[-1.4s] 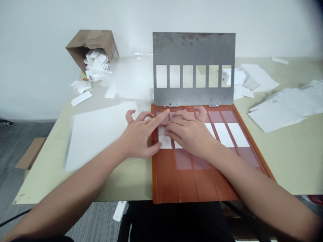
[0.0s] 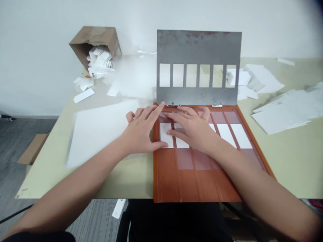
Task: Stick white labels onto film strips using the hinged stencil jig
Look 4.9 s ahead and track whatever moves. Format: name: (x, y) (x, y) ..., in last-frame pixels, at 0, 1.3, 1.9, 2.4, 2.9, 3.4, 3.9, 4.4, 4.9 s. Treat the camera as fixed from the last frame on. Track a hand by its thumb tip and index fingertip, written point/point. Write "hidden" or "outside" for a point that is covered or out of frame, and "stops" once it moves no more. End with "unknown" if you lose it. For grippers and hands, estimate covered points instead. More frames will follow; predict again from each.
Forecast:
left hand: (169, 145)/(163, 103) (170, 146)/(167, 107) (170, 145)/(170, 111) (169, 143)/(171, 115) (168, 144)/(162, 134) (167, 143)/(164, 131) (165, 138)/(165, 130) (166, 139)/(162, 133) (166, 139)/(159, 135)
right hand: (169, 129)/(166, 118) (169, 130)/(167, 132) (172, 130)/(169, 137) (172, 132)/(169, 140) (172, 132)/(169, 141) (172, 132)/(171, 139) (172, 131)/(171, 139) (173, 132)/(171, 140) (175, 133)/(170, 140)

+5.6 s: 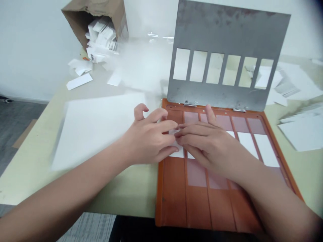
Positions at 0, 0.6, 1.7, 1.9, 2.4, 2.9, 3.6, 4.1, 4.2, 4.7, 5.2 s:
white label on translucent film strip: (176, 144) (175, 140) (176, 137) (186, 140) (288, 123) (307, 132) (308, 148) stops
white label on translucent film strip: (192, 153) (192, 153) (192, 153) (192, 153) (192, 153) (192, 153) (192, 153) (195, 141) stops
left hand: (178, 144)/(162, 149) (179, 153)/(162, 147) (177, 152)/(188, 121) (188, 141)/(199, 115) outside/(300, 102) (210, 118)/(203, 104) (181, 141)/(190, 139) (195, 185)/(184, 165) (193, 181)/(183, 163) (201, 182)/(184, 168) (196, 149)/(187, 153)
right hand: (189, 140)/(182, 151) (192, 136)/(184, 142) (243, 126)/(229, 129) (256, 126)/(240, 123) (285, 131)/(268, 134) outside/(318, 130) (218, 146)/(211, 133) (201, 147)/(200, 142) (201, 146)/(201, 142) (206, 155)/(200, 144) (207, 160)/(201, 144)

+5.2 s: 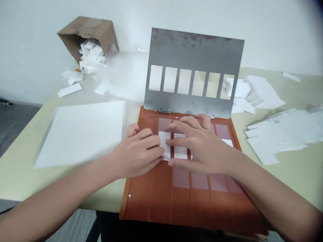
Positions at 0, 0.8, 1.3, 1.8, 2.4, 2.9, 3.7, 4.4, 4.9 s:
left hand: (161, 152)/(155, 156) (159, 147)/(161, 132) (160, 148)/(163, 124) (161, 160)/(161, 159) (159, 151)/(163, 145) (163, 147)/(158, 140) (177, 189)/(169, 163) (177, 192)/(169, 164) (180, 207)/(172, 178)
right hand: (168, 161)/(170, 148) (166, 158)/(172, 148) (167, 153)/(170, 148) (171, 144)/(173, 147) (171, 146)/(172, 150) (169, 143)/(174, 149) (170, 140)/(173, 147) (176, 142)/(174, 149) (174, 141)/(173, 148)

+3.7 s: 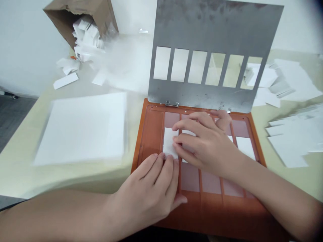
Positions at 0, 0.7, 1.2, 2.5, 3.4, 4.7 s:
left hand: (185, 193)/(176, 164) (185, 197)/(176, 165) (190, 213)/(180, 181) (192, 204)/(177, 163) (192, 201)/(178, 162) (190, 199)/(177, 164)
right hand: (178, 138)/(181, 146) (185, 140)/(182, 147) (183, 139)/(181, 147) (182, 139)/(180, 145) (180, 136)/(173, 127) (182, 142)/(174, 149)

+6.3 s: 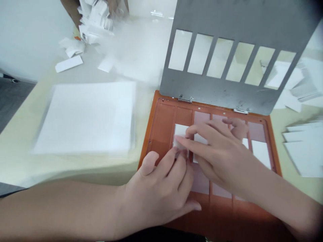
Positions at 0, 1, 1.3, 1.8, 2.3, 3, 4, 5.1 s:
white label on translucent film strip: (181, 139) (185, 142) (200, 145) outside (320, 165) stops
left hand: (201, 201)/(187, 163) (178, 156)/(181, 164) (184, 154)/(188, 160) (190, 143)/(192, 146) (198, 142)/(197, 145) (187, 150)/(187, 141) (195, 171)/(186, 150) (195, 172)/(189, 149)
right hand: (201, 147)/(179, 146) (190, 135)/(192, 131) (209, 134)/(206, 122) outside/(318, 124) (233, 144)/(222, 140) (204, 160)/(206, 142) stops

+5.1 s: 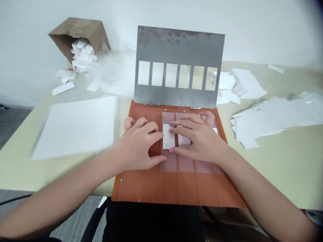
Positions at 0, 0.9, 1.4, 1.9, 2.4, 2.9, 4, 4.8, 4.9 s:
left hand: (164, 157)/(159, 141) (167, 163)/(166, 140) (167, 143)/(163, 135) (161, 142)/(165, 130) (168, 146)/(166, 121) (161, 147)/(165, 132) (174, 168)/(174, 150) stops
right hand: (170, 147)/(171, 135) (185, 137)/(171, 135) (171, 155)/(171, 135) (172, 145)/(171, 136) (172, 139)/(172, 137) (172, 134)/(174, 138) (173, 132)/(175, 133) (184, 124)/(171, 122) (180, 125)/(171, 119)

